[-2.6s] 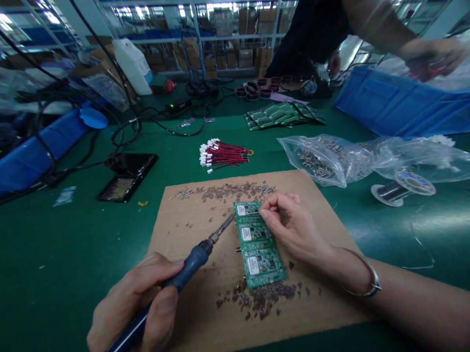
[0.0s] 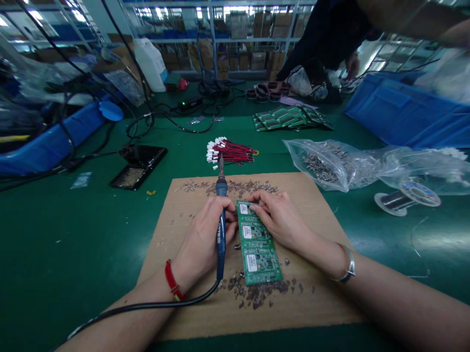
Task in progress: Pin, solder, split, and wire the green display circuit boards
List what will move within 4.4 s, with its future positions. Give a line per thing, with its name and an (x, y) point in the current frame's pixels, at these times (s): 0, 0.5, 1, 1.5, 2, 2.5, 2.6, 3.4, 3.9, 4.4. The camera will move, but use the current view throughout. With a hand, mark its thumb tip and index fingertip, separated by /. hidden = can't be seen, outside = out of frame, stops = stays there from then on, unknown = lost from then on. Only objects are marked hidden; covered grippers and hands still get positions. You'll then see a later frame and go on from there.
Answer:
blue soldering iron: (221, 214) (222, 215) (222, 214) (183, 230) (195, 251) (200, 252) (201, 252) (203, 255) stops
strand of solder wire: (423, 278) (421, 278) (422, 278) (420, 273) (408, 266) (407, 266) stops
left hand: (233, 224)/(235, 213) (232, 223)/(237, 216) (232, 224)/(237, 216) (177, 234)/(186, 213) (181, 253)/(191, 255) (191, 255)/(203, 257) (195, 256)/(205, 257) (197, 255)/(210, 259) stops
right hand: (251, 205)/(248, 204) (251, 205)/(248, 204) (251, 206)/(248, 204) (261, 212)/(264, 220) (256, 220)/(261, 224) stops

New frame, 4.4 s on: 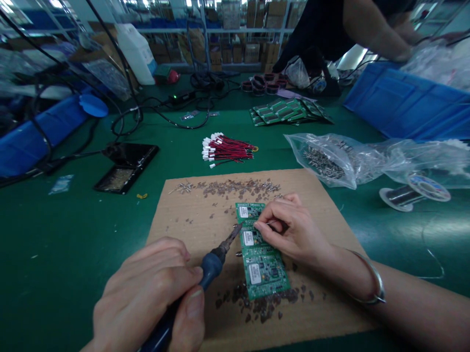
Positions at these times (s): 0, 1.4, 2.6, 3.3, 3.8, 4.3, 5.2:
blue soldering iron: (205, 275) (206, 278) (197, 275) (190, 262) (191, 261) (192, 262) (176, 262)
strand of solder wire: (436, 277) (437, 276) (438, 275) (440, 276) (438, 276) (439, 276) (451, 281)
left hand: (196, 279)/(212, 286) (198, 277)/(223, 289) (178, 276)/(190, 279) (174, 252)/(190, 260) (178, 251)/(192, 262) (183, 251)/(192, 262) (155, 252)/(173, 264)
right hand: (258, 224)/(264, 230) (255, 222)/(261, 228) (257, 221)/(260, 226) (255, 221)/(257, 226) (254, 221)/(257, 227) (252, 222)/(255, 227) (273, 213)/(270, 215)

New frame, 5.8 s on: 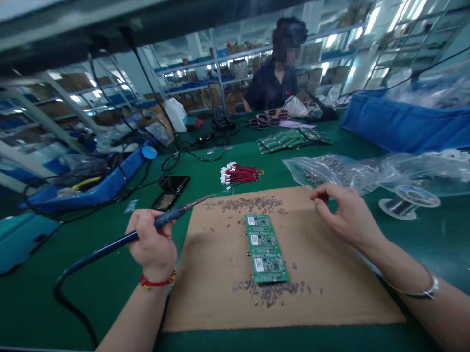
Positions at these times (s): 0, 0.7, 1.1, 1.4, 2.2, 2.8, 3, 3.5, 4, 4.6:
blue soldering iron: (156, 224) (124, 227) (135, 230) (120, 229) (129, 243) (158, 274) (249, 269) (238, 256) (213, 242) (222, 259)
green display circuit board: (258, 222) (258, 222) (258, 222) (258, 222) (258, 222) (258, 222) (259, 222) (264, 227) (271, 226) (276, 232)
green display circuit board: (263, 241) (263, 241) (263, 241) (263, 241) (263, 241) (263, 241) (264, 241) (257, 234) (256, 228) (256, 237)
green display circuit board: (269, 266) (269, 266) (269, 266) (269, 266) (269, 266) (269, 266) (271, 266) (245, 240) (235, 225) (234, 244)
strand of solder wire: (373, 259) (291, 230) (291, 232) (289, 231) hidden hidden hidden (423, 282) stops
left hand: (148, 214)/(163, 220) (135, 211)/(138, 210) (148, 218)/(147, 215) (137, 214)/(138, 213) (144, 224)/(142, 222) (159, 284)/(165, 256) (262, 289)/(264, 283) (254, 253)/(252, 260) (246, 242)/(220, 227) (252, 246)/(227, 240)
right hand: (317, 201)/(312, 200) (303, 223)/(296, 218) (300, 226)/(294, 221) (297, 227)/(292, 223) (297, 226)/(292, 222) (305, 215)/(298, 214) (316, 207)/(307, 202) (317, 214)/(309, 208) (289, 230)/(288, 231) (284, 232)/(284, 234)

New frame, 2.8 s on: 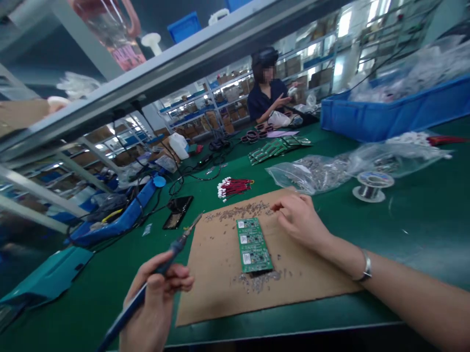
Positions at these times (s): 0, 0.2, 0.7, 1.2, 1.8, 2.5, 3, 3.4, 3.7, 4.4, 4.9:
blue soldering iron: (164, 266) (233, 260) (220, 249) (202, 240) (209, 252) (198, 270) (180, 275) (198, 246) (169, 275) (179, 291) (263, 244)
green display circuit board: (248, 225) (250, 226) (254, 229) (260, 228) (264, 232) hidden hidden hidden (266, 241) (266, 241) (273, 245)
green display circuit board: (251, 240) (253, 241) (245, 235) (243, 229) (244, 238) (245, 254) (256, 238) (243, 242) stops
green display circuit board: (256, 259) (258, 260) (232, 240) (224, 229) (226, 245) (223, 259) (211, 253) (214, 247) stops
red and black wire with white connector: hidden hidden hidden hidden hidden hidden hidden hidden hidden (236, 190) (323, 232)
left hand: (164, 270)/(170, 255) (246, 276)/(245, 269) (236, 247)/(231, 251) (227, 238)/(208, 230) (232, 241)/(213, 238) (225, 255)/(207, 252) (208, 250)/(193, 248) (207, 244)/(207, 235) (188, 265)/(182, 260) (201, 292)/(196, 291) (265, 249)/(273, 241)
right hand: (279, 213)/(274, 212) (287, 204)/(279, 201) (285, 209)/(278, 205) (263, 225)/(264, 227) (261, 229)/(263, 230) (247, 254)/(247, 247) (250, 238)/(252, 238) (237, 238)/(233, 230) (232, 210)/(235, 208) (235, 186)/(235, 189) (326, 241)/(319, 239)

